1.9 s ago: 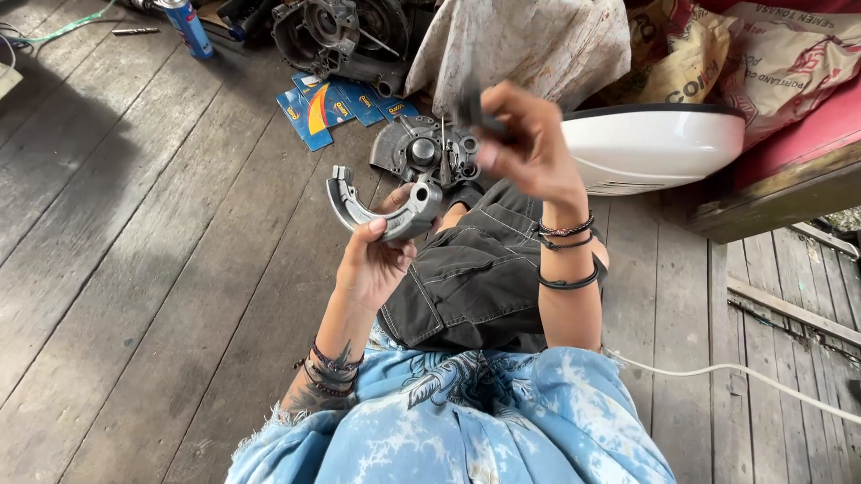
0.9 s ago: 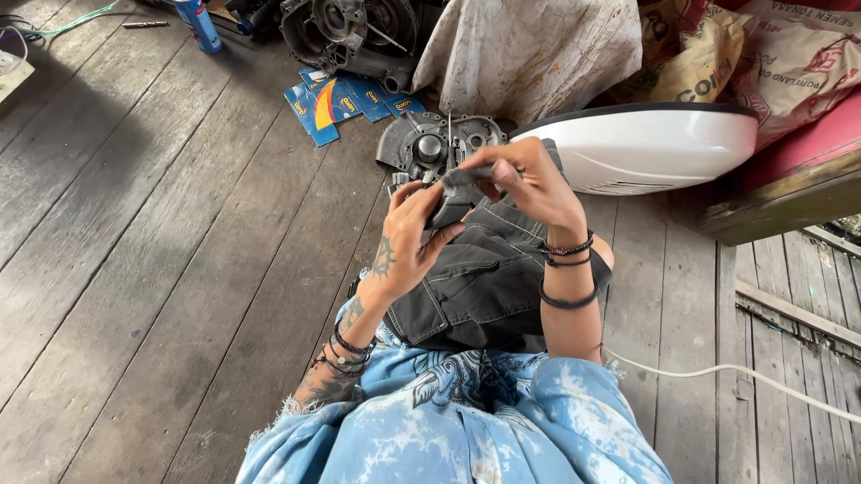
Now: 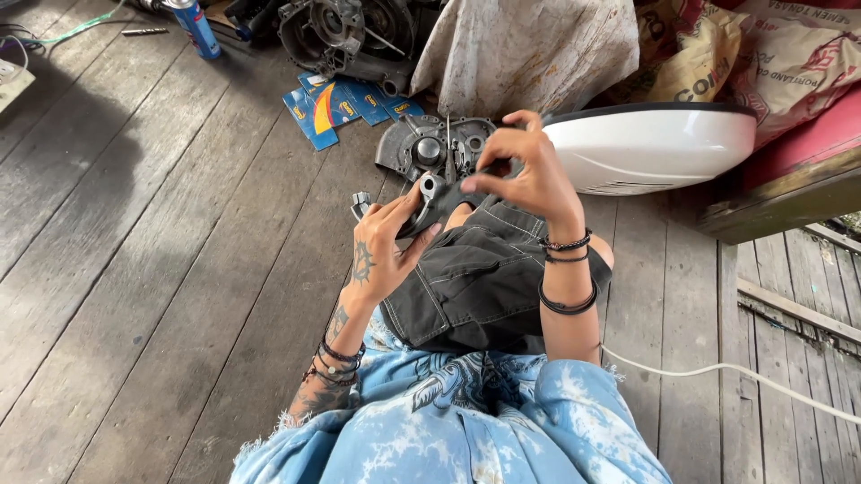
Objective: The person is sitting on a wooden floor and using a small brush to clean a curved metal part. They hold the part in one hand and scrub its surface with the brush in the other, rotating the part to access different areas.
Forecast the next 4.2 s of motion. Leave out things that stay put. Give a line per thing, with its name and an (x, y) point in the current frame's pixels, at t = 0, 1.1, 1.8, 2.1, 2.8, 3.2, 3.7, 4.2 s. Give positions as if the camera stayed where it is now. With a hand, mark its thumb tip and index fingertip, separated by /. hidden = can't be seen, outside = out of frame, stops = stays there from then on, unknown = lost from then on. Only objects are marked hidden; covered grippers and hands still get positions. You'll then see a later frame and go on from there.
right hand: (455, 190)/(478, 177) (465, 191)/(483, 179) (461, 201)/(481, 188) (466, 184)/(483, 175) (465, 195)/(483, 195) (458, 210)/(471, 202) (468, 194)/(481, 190) (461, 199)/(479, 182)

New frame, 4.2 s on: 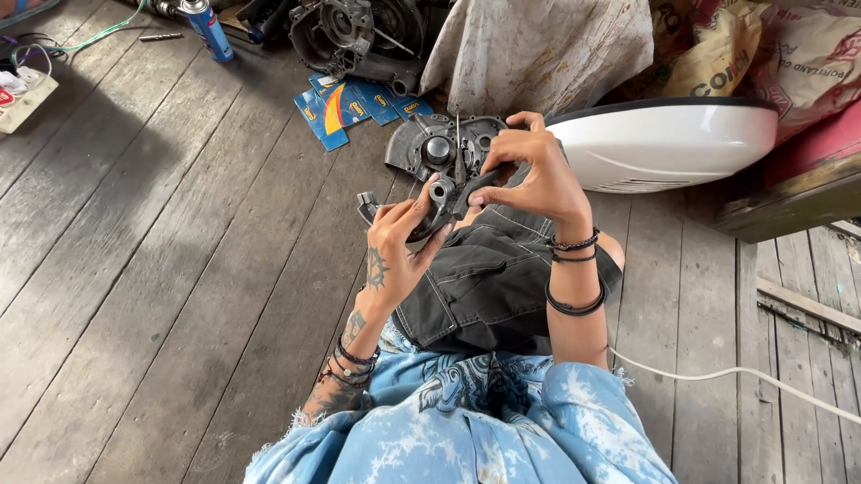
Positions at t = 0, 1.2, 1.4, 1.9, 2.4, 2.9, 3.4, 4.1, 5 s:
small grey-handled brush: (494, 176) (486, 178) (488, 172) (487, 175) (486, 180) (486, 179) (487, 179) (480, 196) (490, 175)
left hand: (449, 227)/(435, 179) (445, 223)/(430, 176) (444, 226)/(431, 180) (444, 227)/(428, 180) (445, 229)/(430, 184) (445, 232)/(433, 188) (434, 242)/(430, 208) (436, 245)/(433, 210) (443, 241)/(434, 202)
right hand: (466, 202)/(485, 185) (459, 203)/(482, 183) (461, 196)/(486, 178) (458, 197)/(482, 180) (457, 209)/(477, 188) (459, 205)/(482, 185) (464, 200)/(483, 181) (456, 228)/(469, 207) (465, 199)/(487, 179)

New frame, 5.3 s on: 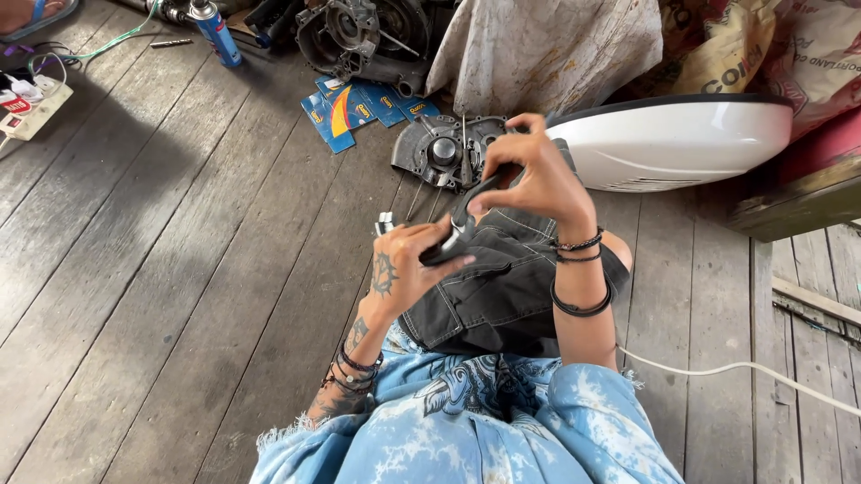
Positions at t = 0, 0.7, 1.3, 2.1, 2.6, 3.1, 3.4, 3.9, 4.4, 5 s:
curved metal brake shoe: (436, 250) (434, 243) (436, 242) (404, 266) (403, 265) (408, 245) (409, 241) (404, 244) (404, 246) (414, 252)
small grey-handled brush: (496, 179) (498, 177) (495, 183) (486, 190) (471, 190) (472, 155) (461, 211) (464, 212) stops
left hand: (467, 260)/(457, 220) (464, 247)/(459, 202) (464, 249)/(455, 206) (418, 209)/(424, 215) (409, 204)/(427, 206) (404, 198)/(410, 186) (405, 196)/(407, 189) (403, 197)/(404, 191) (402, 198)/(405, 192) (419, 204)/(421, 198)
right hand: (468, 213)/(487, 186) (478, 202)/(503, 182) (464, 221)/(486, 193) (454, 234)/(473, 193) (435, 234)/(465, 197) (472, 157)/(459, 142) (440, 199)/(437, 197) (441, 204)/(438, 204) (444, 204)/(443, 204) (448, 199)/(443, 199)

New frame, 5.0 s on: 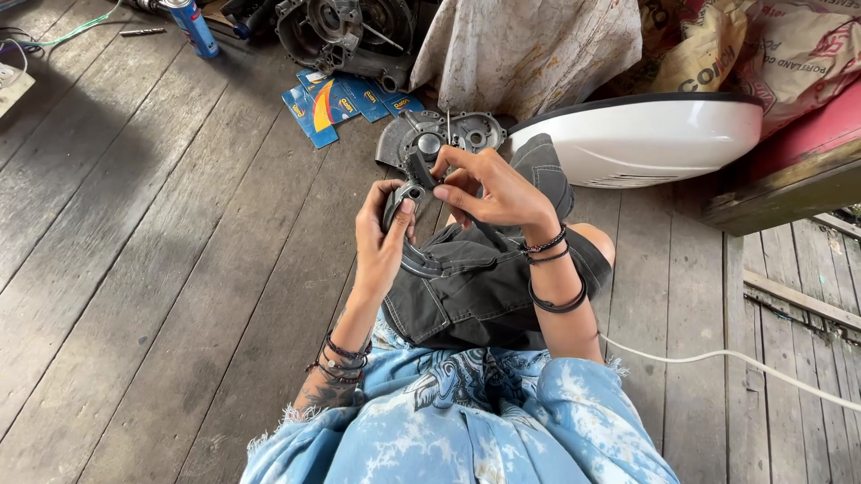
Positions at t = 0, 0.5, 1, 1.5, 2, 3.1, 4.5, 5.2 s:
curved metal brake shoe: (404, 247) (397, 249) (389, 249) (386, 250) (388, 251) (385, 257) (397, 227) (400, 228)
small grey-handled brush: (460, 210) (472, 150) (450, 175) (449, 177) (451, 183) (452, 180) (471, 185) (470, 192)
left hand: (408, 198)/(410, 193) (398, 190)/(403, 168) (393, 191)/(401, 173) (392, 194)/(402, 176) (395, 195)/(408, 177) (396, 196)/(410, 180) (432, 221)/(415, 208) (426, 215)/(416, 207)
right hand: (438, 193)/(433, 193) (445, 170)/(444, 147) (421, 207)/(437, 172) (420, 216)/(434, 181) (421, 219)/(436, 184) (421, 211)/(439, 182) (436, 203)/(458, 193) (436, 211)/(457, 196)

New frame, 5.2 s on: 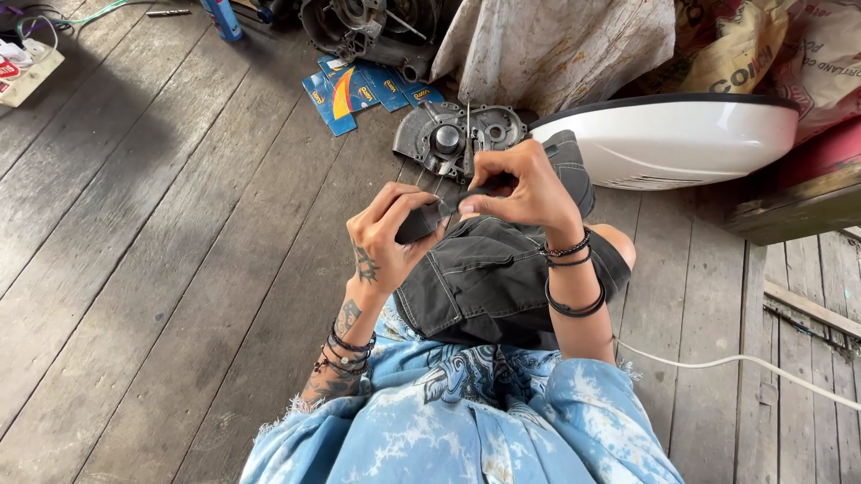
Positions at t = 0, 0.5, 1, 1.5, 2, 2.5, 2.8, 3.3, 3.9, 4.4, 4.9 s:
curved metal brake shoe: (417, 223) (420, 223) (427, 220) (421, 220) (422, 221) (424, 224) (423, 220) (425, 228) (430, 230) (420, 229) (424, 243)
small grey-handled brush: (490, 190) (491, 178) (493, 170) (491, 162) (482, 182) (475, 184) (478, 185) (469, 196) (482, 189) (497, 181) (509, 176)
left hand: (444, 211)/(435, 203) (444, 214)/(435, 205) (447, 210)/(440, 201) (446, 206)/(434, 198) (448, 205)/(437, 198) (450, 205)/(439, 202) (444, 206)/(440, 198) (452, 218)/(443, 206) (459, 229)/(449, 211) (454, 224)/(444, 213) (442, 203)/(452, 189)
right hand: (454, 208)/(476, 193) (453, 196)/(475, 181) (456, 195)/(474, 180) (450, 200)/(474, 167) (439, 221)/(460, 190) (434, 223)/(461, 192) (438, 224)/(459, 190) (438, 237)/(458, 200) (446, 234)/(463, 198) (465, 233)/(480, 192) (465, 223)/(489, 180)

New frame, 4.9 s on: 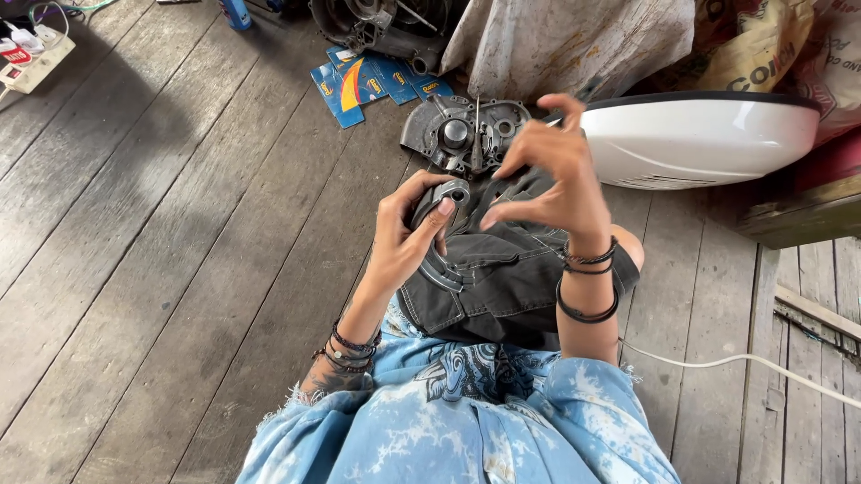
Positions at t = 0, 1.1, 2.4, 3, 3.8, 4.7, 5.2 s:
curved metal brake shoe: (430, 242) (446, 230) (457, 255) stops
small grey-handled brush: (519, 175) (538, 134) (573, 154) (595, 147) (594, 143) (581, 151) (596, 143)
left hand: (450, 201)/(461, 188) (439, 161)/(457, 110) (470, 184)/(502, 155) (470, 183)/(499, 158) (474, 186)/(507, 162) (465, 187)/(497, 161) (469, 188)/(497, 163)
right hand: (473, 223)/(499, 179) (505, 146)/(518, 123) (479, 246)/(527, 172) (499, 233)/(556, 150) (508, 224)/(570, 143) (478, 241)/(536, 167) (489, 236)/(551, 157)

